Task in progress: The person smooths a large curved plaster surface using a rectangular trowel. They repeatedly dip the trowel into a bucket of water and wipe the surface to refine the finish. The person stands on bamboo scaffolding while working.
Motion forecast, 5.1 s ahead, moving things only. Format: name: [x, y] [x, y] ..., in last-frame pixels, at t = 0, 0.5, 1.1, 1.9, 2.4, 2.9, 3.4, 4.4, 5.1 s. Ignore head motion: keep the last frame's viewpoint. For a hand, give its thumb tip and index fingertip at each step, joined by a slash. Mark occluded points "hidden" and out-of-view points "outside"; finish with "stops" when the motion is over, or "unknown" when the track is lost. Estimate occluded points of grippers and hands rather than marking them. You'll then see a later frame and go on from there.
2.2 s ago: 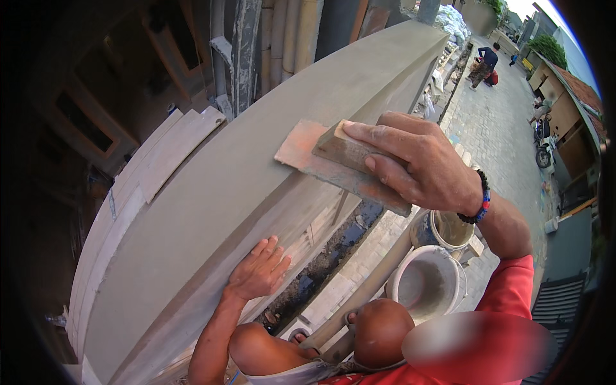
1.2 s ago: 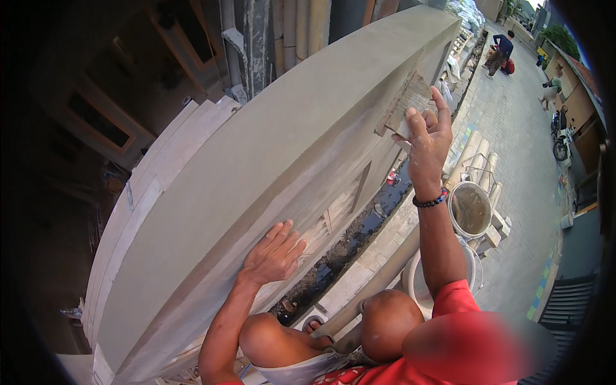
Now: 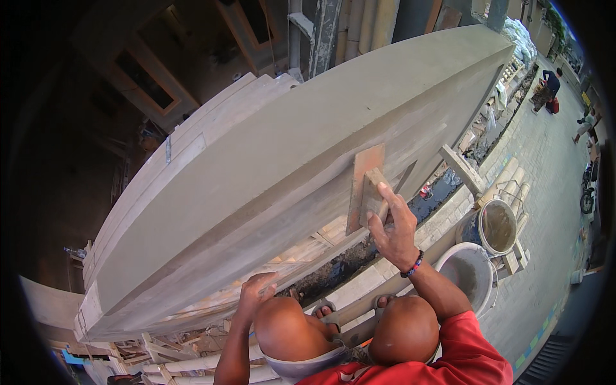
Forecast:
rectangular trowel with wooden handle: [367, 189] [410, 190] [385, 128] [380, 133] [374, 150] [386, 148] [397, 173] [460, 55] [429, 112]
left hand: [274, 285]/[276, 276] [224, 287]/[189, 286] [230, 271]/[195, 273] [234, 272]/[193, 271] [230, 266]/[187, 269] unknown
right hand: [377, 204]/[391, 172] [417, 207]/[432, 173] [424, 122]/[385, 95] [381, 170]/[399, 128] [377, 183]/[390, 145] [389, 173]/[406, 139] [413, 185]/[427, 151] [480, 61]/[464, 31] [458, 90]/[439, 62]

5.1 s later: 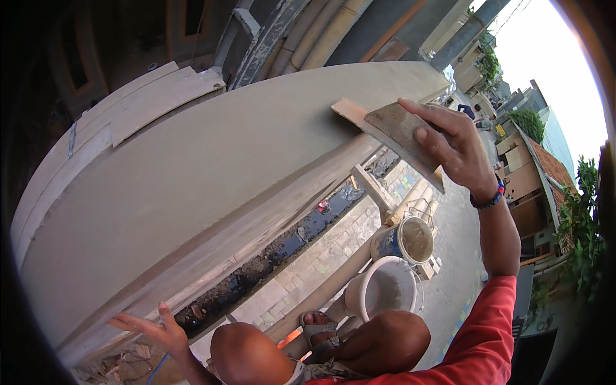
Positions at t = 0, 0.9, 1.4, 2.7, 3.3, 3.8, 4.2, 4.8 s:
rectangular trowel with wooden handle: [393, 138] [445, 152] [259, 215] [441, 267] [399, 244] [407, 297] [376, 314] [365, 318]
left hand: [155, 305]/[112, 310] [172, 297]/[120, 298] [168, 303]/[115, 297] [238, 308]/[236, 286] [300, 298]/[304, 278] [360, 289]/[358, 269] [353, 301]/[353, 282] [352, 301]/[351, 282]
right hand: [428, 124]/[415, 95] [442, 178]/[451, 152] [254, 233]/[269, 197] [449, 267]/[448, 259] [396, 239]/[397, 240] [416, 290]/[412, 283] [386, 304]/[378, 303] [379, 314]/[372, 311]

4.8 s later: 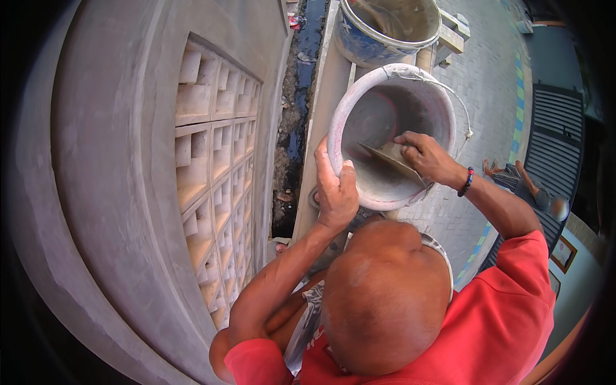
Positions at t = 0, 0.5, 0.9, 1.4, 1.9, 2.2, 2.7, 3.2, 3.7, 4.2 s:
rectangular trowel with wooden handle: [393, 162] [393, 167] [426, 147] [445, 18] [387, 31] [408, 13] outside hidden hidden [130, 328]
left hand: [347, 163]/[329, 134] [347, 160]/[329, 131] [342, 156]/[328, 131] [319, 160]/[304, 138] [285, 228]/[278, 201] [247, 267]/[237, 245] [228, 326]/[222, 319] [222, 339]/[214, 341] [203, 326]/[190, 342] [200, 327]/[188, 341]
right hand: [408, 148]/[399, 143] [409, 152]/[398, 150] [448, 127]/[427, 127] [459, 4]/[446, 5] [377, 27]/[378, 32] outside/[416, 2] [463, 12]/outside unknown

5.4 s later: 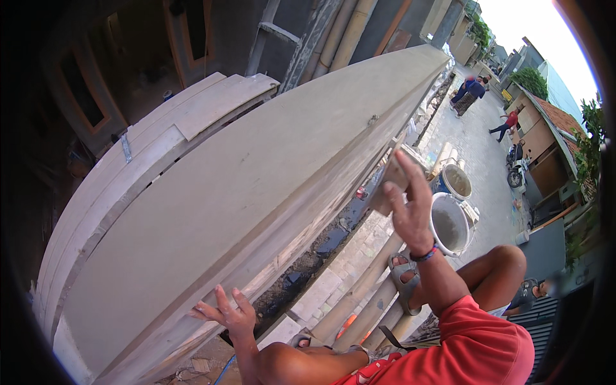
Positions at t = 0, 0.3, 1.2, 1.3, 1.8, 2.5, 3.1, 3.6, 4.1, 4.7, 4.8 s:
rectangular trowel with wooden handle: [389, 181] [413, 116] [394, 165] [384, 150] [374, 142] [413, 126] [430, 148] [350, 189] [347, 209] [411, 128] [404, 134]
right hand: [388, 185]/[396, 151] [426, 116]/[406, 99] [404, 146]/[412, 122] [389, 145]/[399, 121] [382, 149]/[391, 122] [420, 110]/[413, 98] [430, 140]/[434, 111] [365, 185]/[369, 155] [362, 204]/[362, 174] [417, 115]/[397, 106] [409, 122]/[387, 111]

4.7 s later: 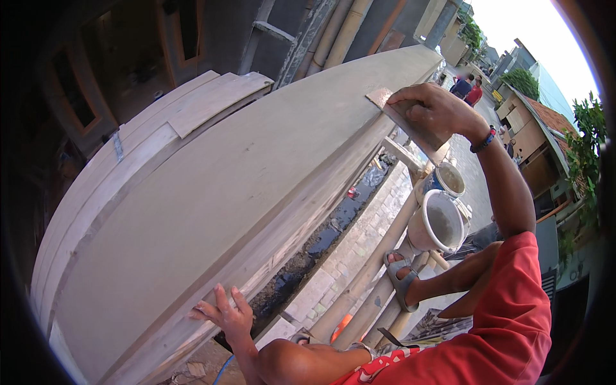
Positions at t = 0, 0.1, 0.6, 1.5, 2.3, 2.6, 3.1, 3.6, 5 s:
rectangular trowel with wooden handle: [408, 123] [402, 128] [433, 132] [340, 202] [331, 205] [301, 202] [293, 211] [276, 253] [294, 164]
right hand: [414, 110]/[394, 101] [407, 116]/[385, 106] [440, 127]/[425, 100] [354, 197]/[355, 168] [330, 217]/[345, 171] [306, 219]/[314, 174] [304, 226]/[306, 187] [290, 260]/[286, 228] [317, 155]/[288, 160]

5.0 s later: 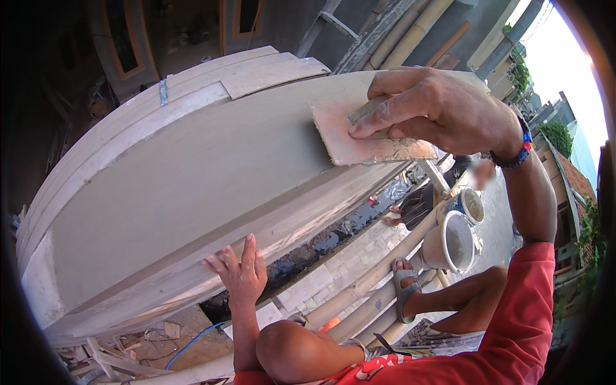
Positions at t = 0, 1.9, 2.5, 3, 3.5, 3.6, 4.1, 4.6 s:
rectangular trowel with wooden handle: [371, 133] [347, 184] [326, 254] [357, 126] [420, 104] [456, 89] [377, 168] [334, 188]
right hand: [392, 131]/[367, 128] [346, 204]/[367, 158] [340, 254]/[341, 223] [390, 148]/[346, 117] [434, 105]/[410, 96] [457, 90]/[438, 71] [382, 177]/[401, 142] [337, 204]/[353, 167]

